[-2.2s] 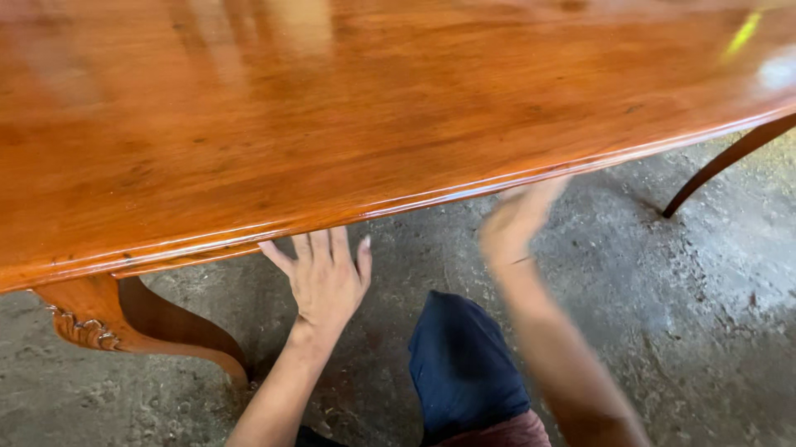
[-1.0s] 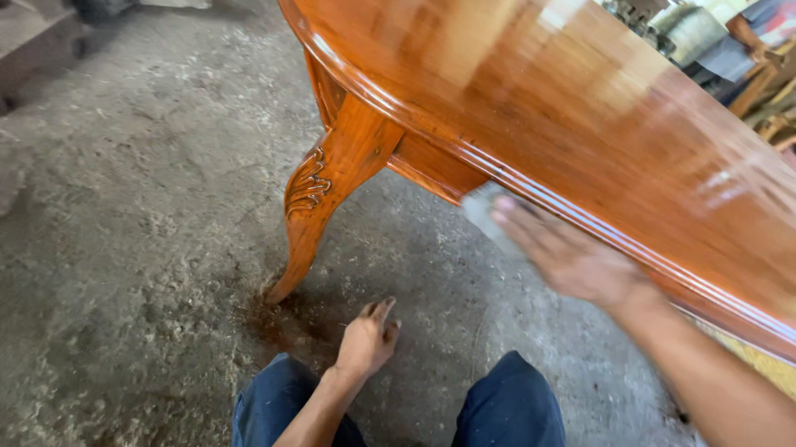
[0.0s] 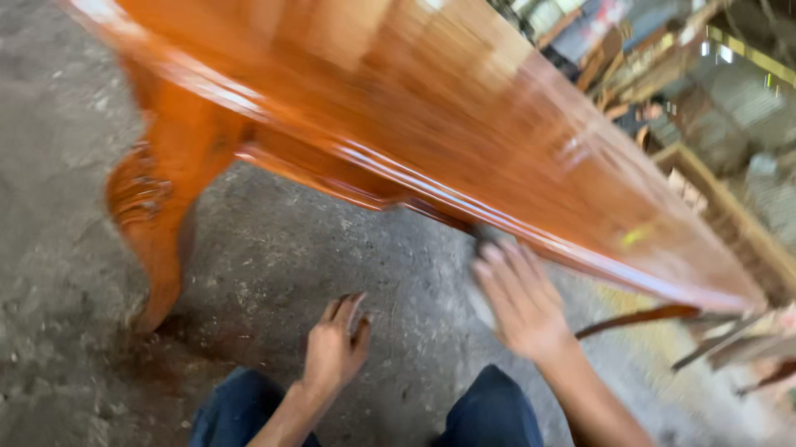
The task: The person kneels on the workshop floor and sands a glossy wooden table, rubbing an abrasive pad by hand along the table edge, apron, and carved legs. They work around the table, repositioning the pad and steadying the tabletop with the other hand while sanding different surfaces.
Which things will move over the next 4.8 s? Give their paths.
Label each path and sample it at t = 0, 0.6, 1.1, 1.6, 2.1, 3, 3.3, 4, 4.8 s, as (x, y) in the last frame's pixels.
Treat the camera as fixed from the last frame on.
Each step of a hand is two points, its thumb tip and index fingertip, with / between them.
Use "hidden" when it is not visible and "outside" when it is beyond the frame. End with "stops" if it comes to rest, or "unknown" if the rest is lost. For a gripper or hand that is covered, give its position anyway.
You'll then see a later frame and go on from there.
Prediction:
grey sandpaper piece: (486, 267) (580, 296) (716, 334) hidden hidden (709, 315) (649, 282) (613, 273) (600, 333)
left hand: (364, 316)/(359, 289) (546, 287)/(554, 250) (585, 309)/(593, 279) (594, 301)/(625, 291) (600, 297)/(624, 285) (638, 259)/(637, 282) (650, 303)/(681, 293) (584, 287)/(602, 254) (652, 392)/(601, 307)
right hand: (500, 291)/(490, 268) (592, 296)/(593, 278) (713, 328)/(706, 322) (670, 300)/(699, 301) (703, 297)/(711, 295) (684, 313)/(726, 314) (635, 316)/(653, 288) (614, 297)/(619, 280) (613, 336)/(600, 318)

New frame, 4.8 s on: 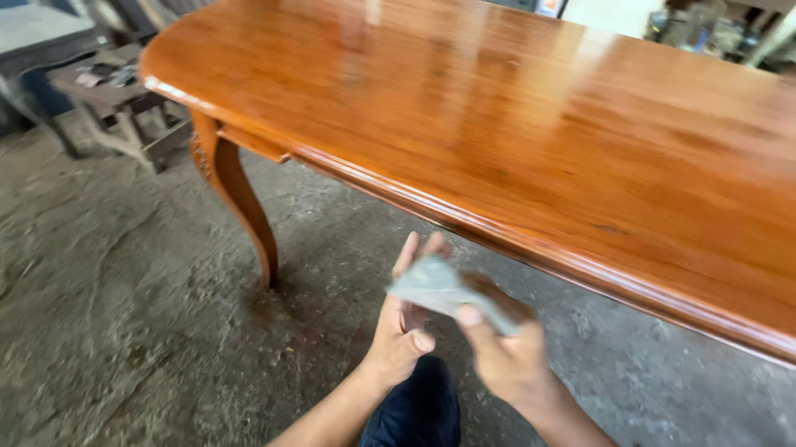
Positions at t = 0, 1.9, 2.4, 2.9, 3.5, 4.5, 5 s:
grey sandpaper piece: (445, 293) (334, 200) (360, 182) (155, 92) (517, 268) (187, 119) (355, 189)
left hand: (415, 335)/(414, 248) (321, 221)/(333, 201) (390, 193)/(391, 181) (142, 71)/(154, 57) (499, 246)/(514, 240) (215, 138)/(196, 115) (407, 224)/(392, 211)

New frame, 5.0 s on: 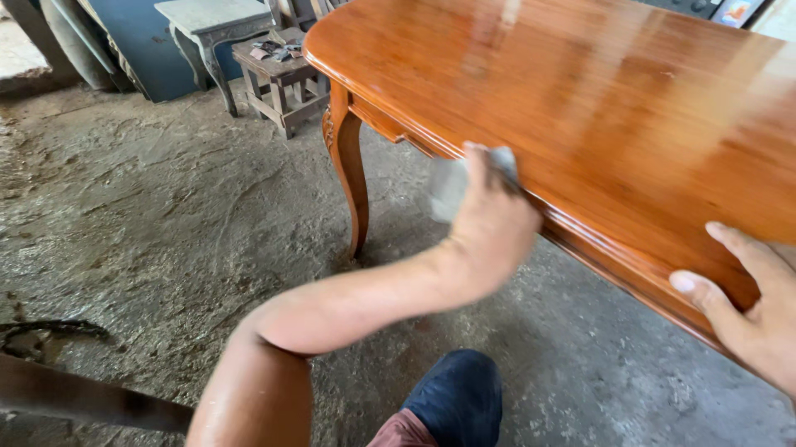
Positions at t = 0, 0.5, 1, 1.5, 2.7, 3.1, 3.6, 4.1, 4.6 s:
grey sandpaper piece: (465, 181) (692, 386) (746, 325) outside outside hidden outside hidden hidden
left hand: (510, 226)/(497, 210) (685, 402)/(663, 378) outside outside unknown
right hand: (684, 275)/(720, 234) outside/(732, 349) (793, 384)/outside outside outside unknown

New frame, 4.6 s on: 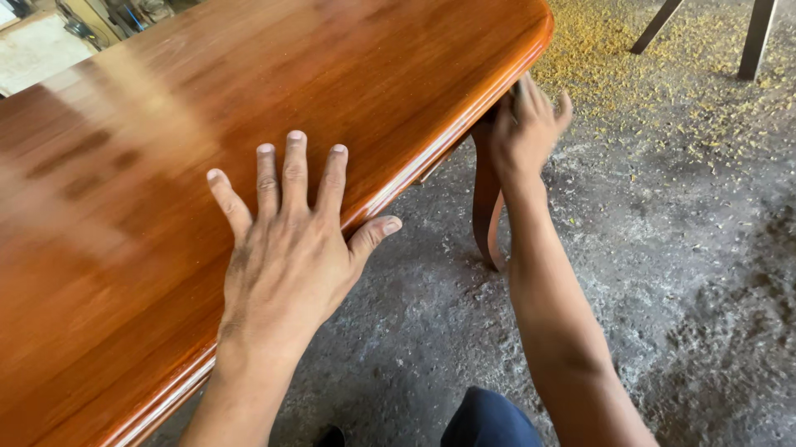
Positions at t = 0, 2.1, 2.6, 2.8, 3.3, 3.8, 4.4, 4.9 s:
grey sandpaper piece: hidden (487, 163) (406, 192) (506, 141) (424, 269) (246, 355) (204, 358) (611, 62)
left hand: (390, 223)/(332, 150) (355, 227)/(306, 153) (363, 216)/(310, 145) (363, 215)/(313, 149) outside/(370, 398) outside outside outside
right hand: (506, 103)/(512, 85) (517, 178)/(505, 167) (411, 193)/(402, 186) (510, 153)/(497, 133) (462, 279)/(451, 252) (275, 412)/(240, 362) (212, 380)/(203, 335) (598, 51)/(604, 42)

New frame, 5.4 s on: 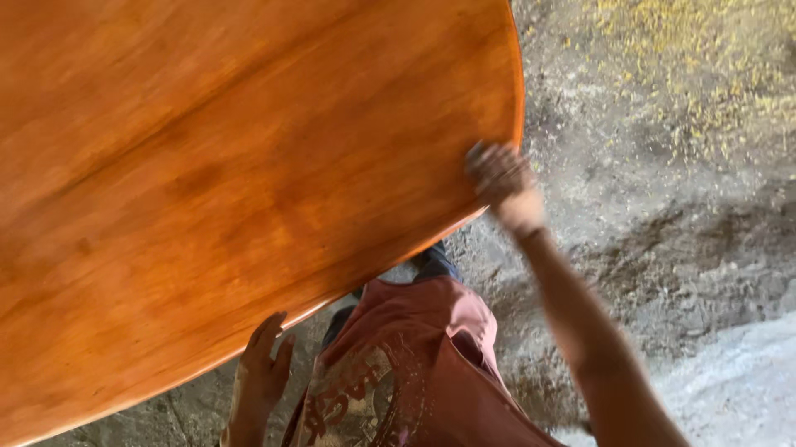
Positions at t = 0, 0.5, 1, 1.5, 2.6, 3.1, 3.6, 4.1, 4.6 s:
grey sandpaper piece: (485, 164) (508, 243) (518, 174) (481, 108) (651, 131) (551, 155) (446, 181) (459, 157) (471, 194)
left hand: (289, 340)/(281, 317) (355, 303)/(342, 317) (527, 185)/(507, 155) (529, 213)/(525, 207) (729, 121)/(696, 121) (448, 211)/(435, 230) (445, 200)/(428, 229) (454, 202)/(427, 217) (466, 217)/(453, 217)
right hand: (489, 166)/(492, 147) (501, 244)/(505, 243) (533, 174)/(523, 160) (497, 104)/(489, 74) (654, 96)/(644, 105) (455, 186)/(437, 187) (454, 175)/(437, 192) (464, 156)/(451, 169) (473, 204)/(459, 203)

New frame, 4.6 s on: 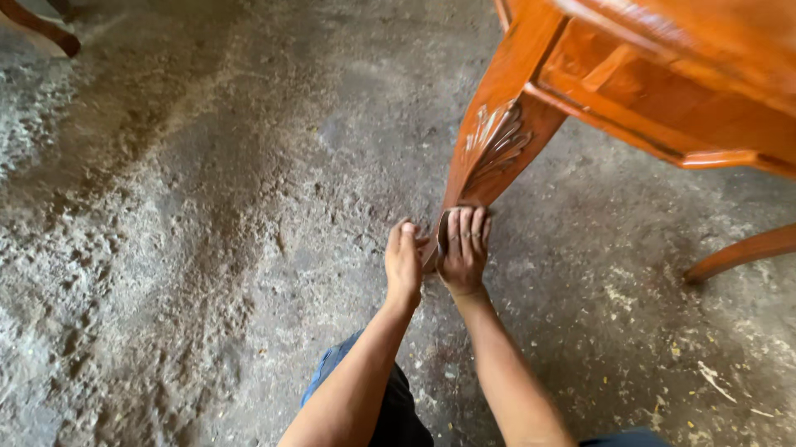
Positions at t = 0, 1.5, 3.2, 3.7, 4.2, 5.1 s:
grey sandpaper piece: (445, 232) (498, 282) (692, 177) (473, 352) (458, 366) outside
left hand: (408, 223)/(414, 215) (479, 265)/(499, 266) (529, 107)/(485, 56) unknown
right hand: (433, 217)/(450, 188) (502, 266)/(495, 249) outside (559, 279)/(579, 295) (443, 376)/(455, 327) (791, 316)/(754, 297)

